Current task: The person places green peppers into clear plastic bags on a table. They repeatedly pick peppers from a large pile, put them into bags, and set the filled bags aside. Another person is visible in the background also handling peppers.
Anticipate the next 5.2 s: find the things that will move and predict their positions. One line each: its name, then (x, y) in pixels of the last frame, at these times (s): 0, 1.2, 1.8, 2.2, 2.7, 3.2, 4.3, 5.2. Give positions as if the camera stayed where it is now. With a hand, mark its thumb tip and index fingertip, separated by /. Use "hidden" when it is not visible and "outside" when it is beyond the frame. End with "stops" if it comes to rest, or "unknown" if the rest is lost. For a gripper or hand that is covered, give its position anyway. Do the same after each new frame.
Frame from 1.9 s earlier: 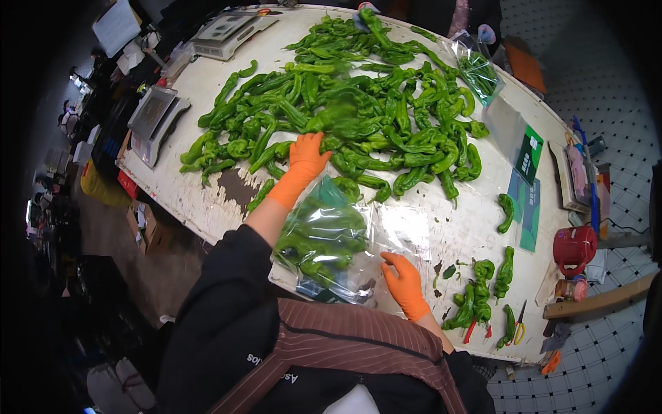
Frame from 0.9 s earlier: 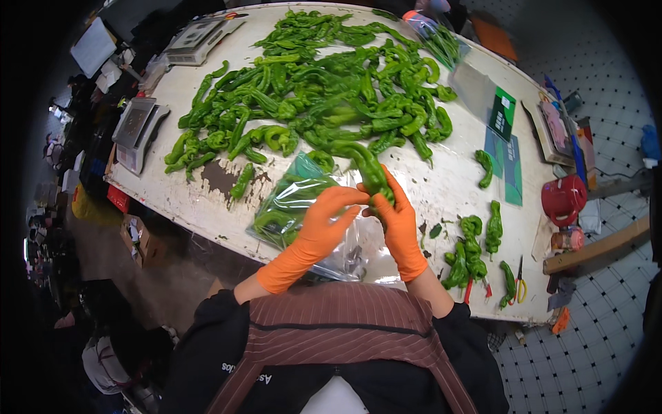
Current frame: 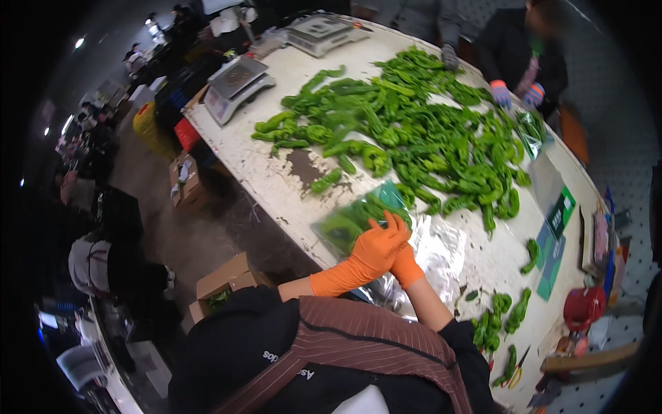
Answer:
clear plastic bag with green and blue print: (364, 223) (257, 136) stops
clear plastic bag with green and blue print: (426, 264) (398, 261) (402, 263) (398, 255) (361, 145) (341, 168) (348, 194) (379, 196)
left hand: (395, 239)/(401, 232) (406, 269)/(413, 248) (406, 260)/(408, 241) (367, 221)/(366, 221) (303, 156)/(305, 151) (358, 179)/(360, 170) (354, 191)/(354, 189) (346, 198)/(346, 193)
right hand: (379, 240)/(376, 221) (435, 282)/(442, 270) (435, 254)/(425, 250) (432, 252)/(419, 247) (449, 195)/(463, 174) (466, 198)/(468, 172) (479, 191)/(489, 163) (467, 237)/(484, 226)

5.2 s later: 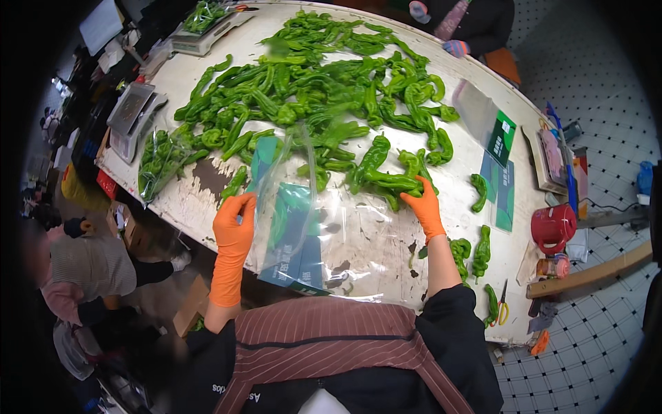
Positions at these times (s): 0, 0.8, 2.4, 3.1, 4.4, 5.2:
clear plastic bag with green and blue print: (279, 191) (296, 209) (278, 214) (277, 215) (282, 223) (280, 222)
long green pepper: (393, 183) (379, 178) (258, 215) (258, 215) hidden hidden
thick green pepper: hidden hidden (369, 168) (385, 216) (259, 209) (259, 209)
left hand: (252, 201)/(250, 196) (319, 218)/(320, 214) (297, 228)/(298, 218) (307, 225)/(308, 215) (296, 229)/(296, 220) (296, 230)/(297, 220)
right hand: (402, 194)/(418, 176) (399, 201)/(386, 195) (389, 158)/(377, 141) (410, 212)/(397, 215) (410, 184)/(422, 172) (421, 157)/(445, 144)

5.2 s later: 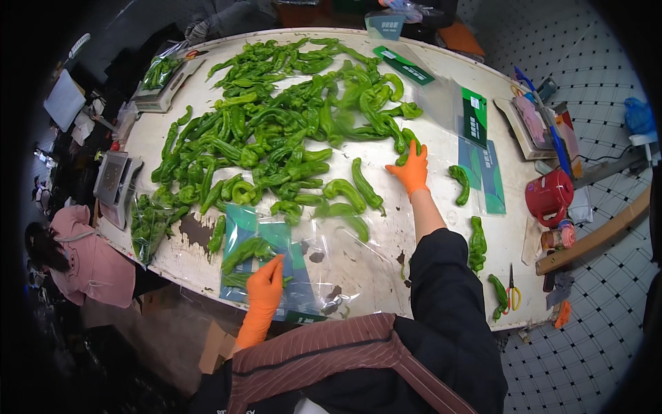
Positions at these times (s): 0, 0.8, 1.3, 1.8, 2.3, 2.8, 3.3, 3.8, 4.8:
clear plastic bag with green and blue print: (269, 259) (263, 259) (257, 255) (274, 262) (274, 262) (274, 262) (268, 263) (261, 263) (267, 246)
curved green pepper: (410, 143) (308, 276) (244, 261) hidden hidden hidden hidden hidden hidden
broad green pepper: hidden hidden hidden (265, 129) (277, 117) (306, 195) (351, 264) (296, 273) hidden
left hand: (280, 266)/(279, 257) (288, 266)/(286, 256) (284, 274)/(282, 262) (270, 145)/(253, 128) (264, 122)/(260, 116) (281, 204)/(268, 183) (293, 266)/(295, 259) (284, 277)/(285, 267) (272, 255)/(270, 245)
right hand: (393, 162)/(415, 142) (322, 284)/(310, 264) (267, 275)/(245, 261) (317, 270)/(310, 258) (346, 205)/(347, 189) (330, 229)/(327, 198) (379, 283)/(366, 258) (306, 283)/(294, 262) (290, 246)/(289, 232)

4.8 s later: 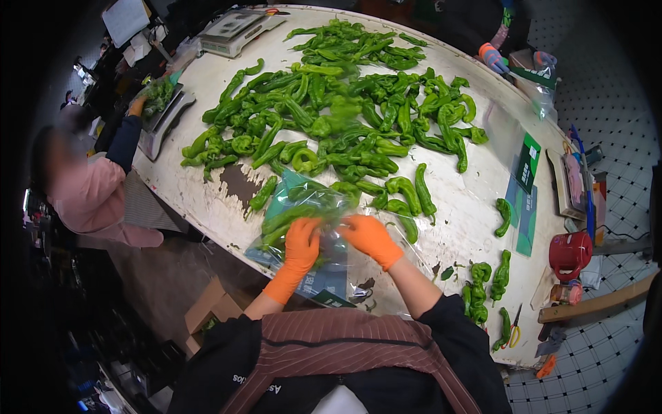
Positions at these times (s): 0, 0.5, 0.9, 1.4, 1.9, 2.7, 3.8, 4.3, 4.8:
clear plastic bag with green and blue print: (310, 219) (306, 221) (308, 221) (307, 222) (305, 228) (307, 223) (303, 224) (300, 228) (308, 223)
ridged green pepper: hidden hidden (398, 129) (377, 143) (359, 246) hidden hidden hidden hidden
bent green pepper: hidden hidden hidden hidden hidden hidden (396, 232) (292, 213) hidden
left hand: (317, 231)/(319, 220) (321, 235)/(323, 221) (320, 234)/(321, 220) (322, 232)/(320, 221) (329, 242)/(329, 228) (314, 225)/(316, 215) (320, 229)/(322, 220) (319, 243)/(322, 231) (308, 232)/(312, 225)
right hand: (339, 227)/(341, 213) (344, 156)/(343, 141) (401, 132)/(409, 125) (411, 159)/(406, 149) (387, 249)/(378, 236) (353, 225)/(349, 215) (424, 241)/(408, 242) (311, 228)/(311, 212) (348, 235)/(345, 225)

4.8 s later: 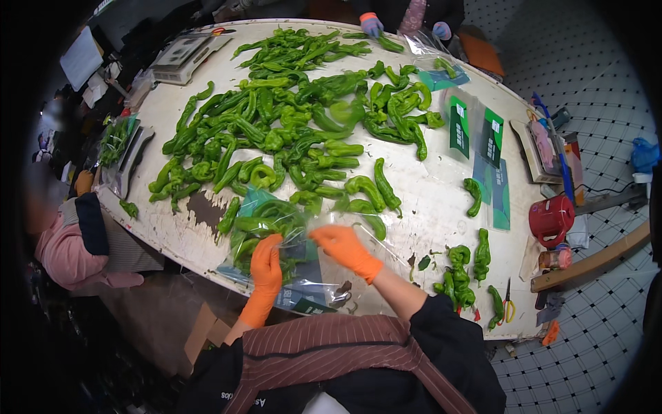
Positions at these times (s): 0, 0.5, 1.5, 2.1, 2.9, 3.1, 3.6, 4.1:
clear plastic bag with green and blue print: (274, 238) (269, 235) (265, 238) (259, 238) (162, 212) stops
green pepper: hidden (365, 131) (308, 260) hidden hidden hidden hidden hidden
left hand: (276, 247)/(279, 239) (278, 249)/(282, 243) (287, 255)/(289, 245) (292, 260)/(291, 252) (107, 199)/(116, 194) (142, 193)/(143, 195) (322, 263)/(322, 257) (325, 271)/(313, 254)
right hand: (315, 243)/(311, 233) (356, 145)/(373, 128) (311, 264)/(301, 255) (294, 240)/(291, 239) (337, 246)/(332, 236) (348, 266)/(348, 252) (362, 266)/(362, 253) (328, 252)/(312, 259)

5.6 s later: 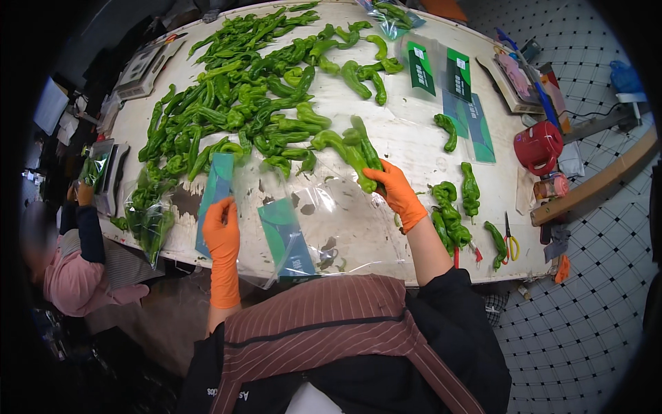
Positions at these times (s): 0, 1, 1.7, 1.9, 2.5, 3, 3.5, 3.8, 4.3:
clear plastic bag with green and blue print: (233, 207) (232, 220) (233, 227) (231, 224) (229, 224) (230, 235) (227, 242) stops
long light green pepper: (350, 157) (239, 201) (231, 233) (231, 233) (231, 233) (231, 233) hidden hidden hidden
handful of green peppers: hidden (331, 145) (326, 141) (314, 109) (313, 110) (309, 190) (274, 223) (267, 223) (234, 230)
left hand: (231, 207)/(229, 200) (279, 226)/(281, 209) (249, 222)/(249, 212) (251, 222)/(252, 212) (257, 223)/(257, 214) (269, 224)/(266, 214) (247, 226)/(243, 215) (257, 225)/(255, 212) (286, 229)/(285, 213)
right hand: (366, 170)/(361, 162) (252, 223)/(247, 203) (336, 148)/(340, 130) (322, 123)/(330, 102) (314, 124)/(320, 109) (325, 205)/(297, 190) (299, 228)/(290, 198) (286, 237)/(269, 208) (257, 224)/(245, 205)

